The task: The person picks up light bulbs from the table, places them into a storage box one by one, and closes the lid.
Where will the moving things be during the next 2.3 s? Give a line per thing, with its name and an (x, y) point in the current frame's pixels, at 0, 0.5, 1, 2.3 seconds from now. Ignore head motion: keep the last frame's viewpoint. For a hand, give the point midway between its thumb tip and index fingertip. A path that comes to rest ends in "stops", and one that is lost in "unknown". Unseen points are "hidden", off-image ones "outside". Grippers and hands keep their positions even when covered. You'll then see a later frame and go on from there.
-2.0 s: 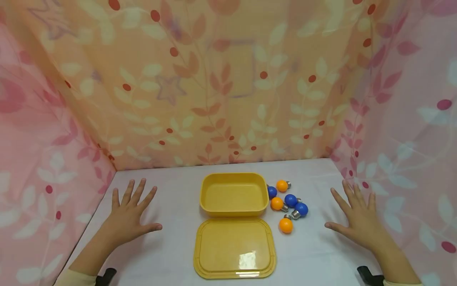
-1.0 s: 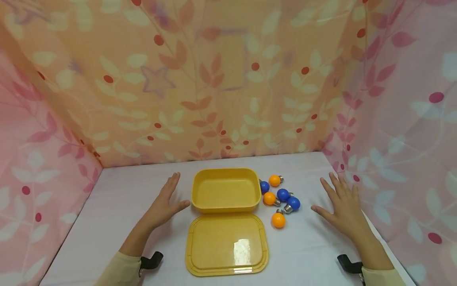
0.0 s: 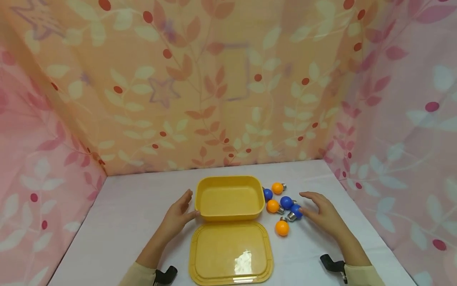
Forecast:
blue light bulb: (296, 212) (297, 212) (297, 212) (249, 167)
right hand: (300, 204) (296, 211) (298, 212) (247, 167)

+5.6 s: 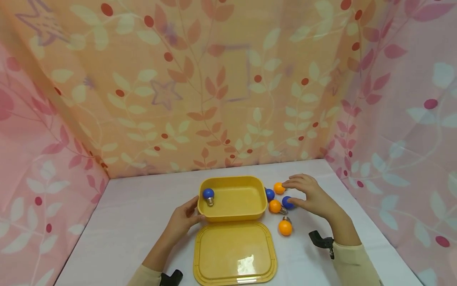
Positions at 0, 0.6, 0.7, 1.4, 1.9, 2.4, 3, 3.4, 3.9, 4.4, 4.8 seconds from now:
blue light bulb: (288, 203) (288, 203) (288, 203) (289, 204) (288, 201) (284, 191) (264, 181) (244, 178) (227, 180) (217, 196) (213, 202)
right hand: (286, 196) (296, 199) (296, 201) (294, 205) (294, 202) (290, 192) (270, 182) (250, 176) (230, 178) (219, 191) (214, 198)

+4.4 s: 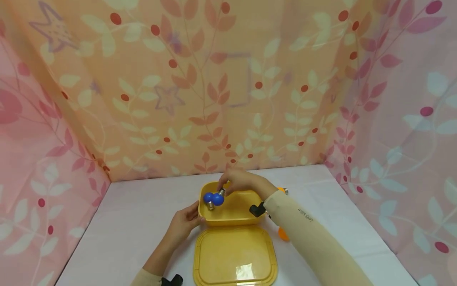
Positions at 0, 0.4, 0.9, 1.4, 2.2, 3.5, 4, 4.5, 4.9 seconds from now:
blue light bulb: (218, 199) (213, 205) (210, 211) (212, 212) (225, 214) stops
right hand: (219, 194) (215, 201) (211, 206) (210, 208) (230, 193) (280, 207) (288, 216) (287, 220) (287, 224)

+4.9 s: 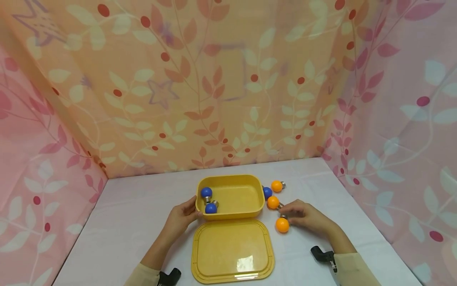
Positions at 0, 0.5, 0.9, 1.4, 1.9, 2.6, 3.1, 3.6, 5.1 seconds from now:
orange light bulb: (282, 225) (283, 226) (282, 228) (281, 227) (277, 206) (255, 188) (239, 182) (226, 183) (216, 195)
right hand: (283, 218) (284, 221) (284, 224) (285, 225) (283, 207) (260, 186) (243, 178) (229, 179) (216, 190)

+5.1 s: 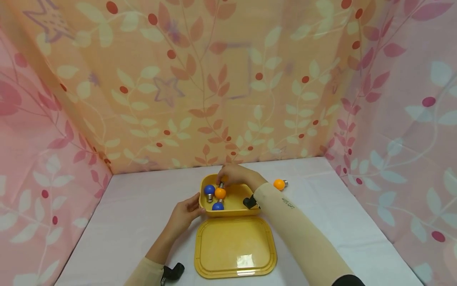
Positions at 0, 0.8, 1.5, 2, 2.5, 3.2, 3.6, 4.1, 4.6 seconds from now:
right hand: (219, 187) (239, 174) (268, 183) (280, 191) (283, 201) (281, 206) (281, 203) (284, 200) (283, 196)

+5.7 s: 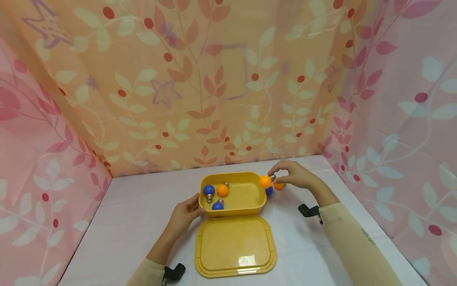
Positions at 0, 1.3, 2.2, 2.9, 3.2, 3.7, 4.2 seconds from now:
orange light bulb: (266, 182) (242, 180) (235, 187) (231, 191) stops
right hand: (270, 180) (243, 176) (235, 181) (229, 185) (229, 181) (239, 176) (253, 173)

